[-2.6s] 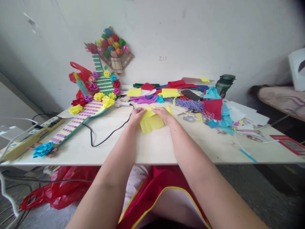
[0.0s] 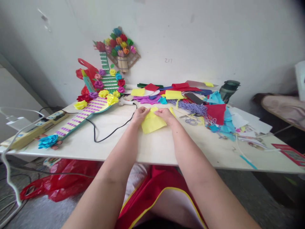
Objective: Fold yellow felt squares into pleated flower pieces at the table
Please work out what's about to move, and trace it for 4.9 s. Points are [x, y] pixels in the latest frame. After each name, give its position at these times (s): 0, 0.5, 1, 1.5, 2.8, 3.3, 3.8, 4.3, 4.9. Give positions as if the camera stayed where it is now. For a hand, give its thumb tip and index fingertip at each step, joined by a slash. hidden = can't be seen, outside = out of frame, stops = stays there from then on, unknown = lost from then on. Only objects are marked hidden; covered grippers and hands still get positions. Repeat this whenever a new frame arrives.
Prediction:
left hand: [152, 110]/[147, 113] [153, 111]/[145, 116] [153, 113]/[148, 117] [154, 113]/[148, 118] [152, 111]/[148, 116] [151, 110]/[145, 115] [151, 111]/[145, 114] [153, 113]/[148, 113] [156, 119]/[152, 118]
right hand: [153, 113]/[155, 115] [152, 112]/[155, 114] [152, 113]/[155, 115] [151, 115]/[153, 116] [150, 119]/[154, 118] [150, 116]/[151, 114] [152, 115]/[152, 114] [155, 110]/[157, 111] [154, 112]/[156, 114]

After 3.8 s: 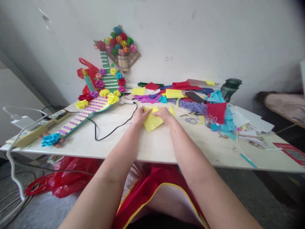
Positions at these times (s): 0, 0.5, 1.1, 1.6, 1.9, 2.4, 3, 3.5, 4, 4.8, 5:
left hand: [151, 110]/[145, 113] [153, 112]/[149, 112] [156, 118]/[152, 117] [153, 111]/[149, 114] [151, 109]/[147, 114] [148, 109]/[147, 112] [146, 106]/[146, 110] stops
right hand: [152, 114]/[152, 113] [155, 109]/[157, 110] [154, 111]/[156, 112] [154, 109]/[155, 109] [152, 110]/[153, 110] [153, 110]/[154, 110] [151, 109]/[152, 109] [153, 109]/[151, 107] [153, 109]/[150, 105] [154, 113]/[149, 111] [155, 113]/[149, 111]

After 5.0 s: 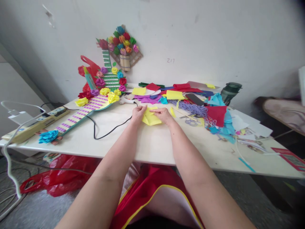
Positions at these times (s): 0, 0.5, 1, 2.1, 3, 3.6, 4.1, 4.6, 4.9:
yellow felt square: [151, 116] [151, 117] [153, 117] [152, 118] [152, 116] [146, 109] [149, 111] [153, 109] [152, 112]
left hand: [148, 106]/[146, 111] [149, 108]/[146, 111] [151, 109]/[149, 111] [151, 108]/[148, 112] [147, 106]/[141, 112] [135, 101]/[137, 109] [142, 102]/[142, 107] [148, 109]/[145, 110] [148, 109]/[146, 110]
right hand: [155, 114]/[149, 112] [156, 113]/[150, 112] [152, 109]/[153, 113] [152, 111]/[153, 114] [154, 110]/[156, 113] [147, 110]/[151, 114] [148, 114]/[151, 114] [155, 108]/[157, 109] [154, 110]/[157, 111]

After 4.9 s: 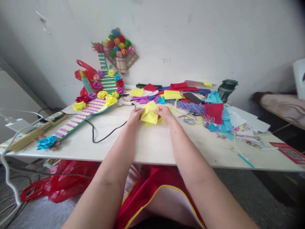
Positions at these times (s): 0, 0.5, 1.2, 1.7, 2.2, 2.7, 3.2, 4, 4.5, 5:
right hand: [152, 111]/[155, 112] [152, 110]/[156, 112] [155, 110]/[154, 110] [155, 110]/[153, 108] [156, 110]/[154, 109] [158, 110]/[155, 110] [153, 111]/[153, 110] [152, 110]/[151, 108] [150, 111]/[150, 108] [153, 105]/[152, 111]

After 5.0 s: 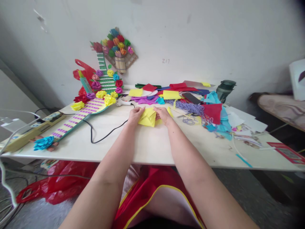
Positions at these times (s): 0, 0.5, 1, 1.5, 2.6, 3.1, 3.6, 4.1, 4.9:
right hand: [152, 105]/[151, 111] [152, 108]/[152, 112] [150, 110]/[152, 114] [149, 111]/[152, 115] stops

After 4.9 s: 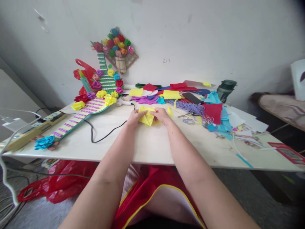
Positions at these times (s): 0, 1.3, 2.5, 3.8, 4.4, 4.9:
right hand: [149, 112]/[151, 114] [152, 109]/[154, 112] [151, 114]/[151, 105] [151, 110]/[151, 104] [152, 117]/[144, 112] [149, 117]/[145, 116]

